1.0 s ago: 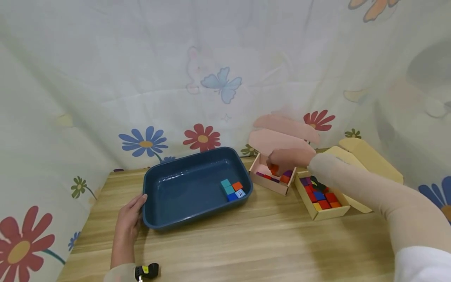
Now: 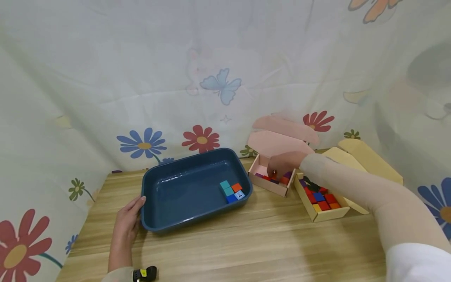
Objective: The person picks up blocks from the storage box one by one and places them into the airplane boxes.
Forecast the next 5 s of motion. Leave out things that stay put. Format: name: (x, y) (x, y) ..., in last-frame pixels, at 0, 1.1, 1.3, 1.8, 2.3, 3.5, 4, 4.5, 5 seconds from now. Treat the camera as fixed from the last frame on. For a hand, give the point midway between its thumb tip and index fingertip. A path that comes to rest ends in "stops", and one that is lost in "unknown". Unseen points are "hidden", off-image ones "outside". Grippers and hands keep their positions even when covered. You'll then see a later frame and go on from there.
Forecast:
teal block: (224, 185) (224, 185) (224, 185) (224, 185) (225, 187) (245, 157) (265, 158) hidden hidden
right hand: (269, 180) (225, 168) (218, 174) (215, 184) (219, 190) (239, 162) (265, 159) unknown

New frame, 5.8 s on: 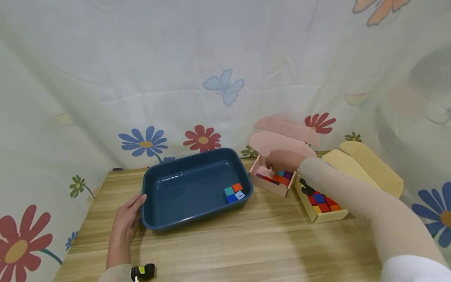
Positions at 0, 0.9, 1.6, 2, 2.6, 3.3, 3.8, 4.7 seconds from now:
teal block: (229, 191) (229, 191) (229, 191) (229, 191) (228, 192) (222, 184) (233, 167) (261, 161)
right hand: (265, 170) (248, 151) (217, 175) (218, 191) (222, 195) (219, 190) (227, 172) (255, 166)

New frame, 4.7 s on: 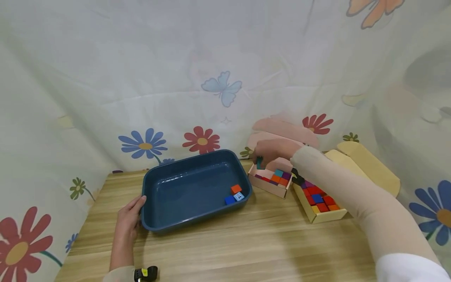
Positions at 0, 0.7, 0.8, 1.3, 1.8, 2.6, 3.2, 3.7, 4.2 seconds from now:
teal block: (259, 162) (264, 168) (264, 169) (266, 175) stops

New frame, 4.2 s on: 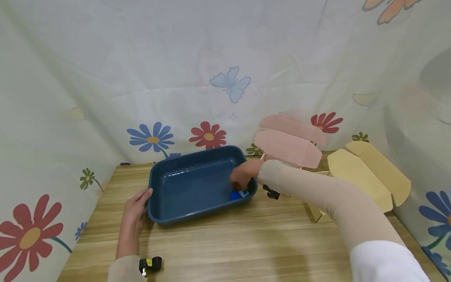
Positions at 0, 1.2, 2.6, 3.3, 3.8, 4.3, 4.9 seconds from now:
orange block: (237, 186) (239, 178) (273, 162) hidden hidden (277, 168) (277, 168)
right hand: (236, 189) (235, 182) (268, 164) (265, 166) (266, 167) (266, 156) (258, 167)

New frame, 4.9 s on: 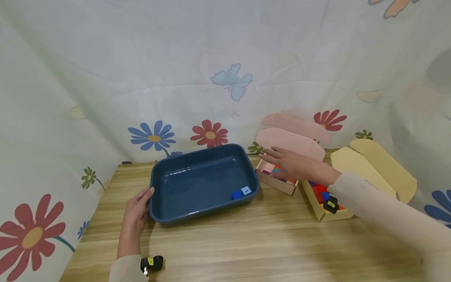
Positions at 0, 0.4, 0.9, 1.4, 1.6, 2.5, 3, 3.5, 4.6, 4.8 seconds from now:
dark blue block: (237, 194) (237, 194) (237, 194) (237, 194) (237, 194) (232, 195) (245, 176) (261, 158) (269, 164) (269, 167)
right hand: (260, 165) (236, 179) (221, 196) (219, 197) (221, 197) (229, 198) (238, 178) (254, 161) (263, 163) (260, 166)

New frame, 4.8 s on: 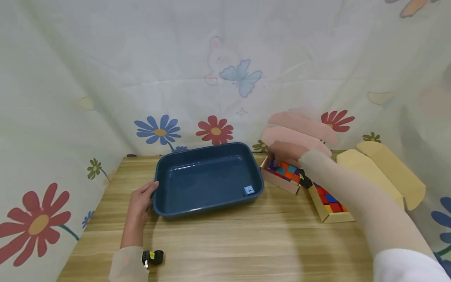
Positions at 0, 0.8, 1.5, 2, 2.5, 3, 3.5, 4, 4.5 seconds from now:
light blue printed block: (249, 190) (249, 190) (249, 190) (249, 190) (249, 184) (249, 179) (259, 160) (272, 155) (274, 158)
right hand: (265, 165) (262, 169) (251, 172) (235, 186) (240, 191) (244, 181) (252, 163) (265, 159) unknown

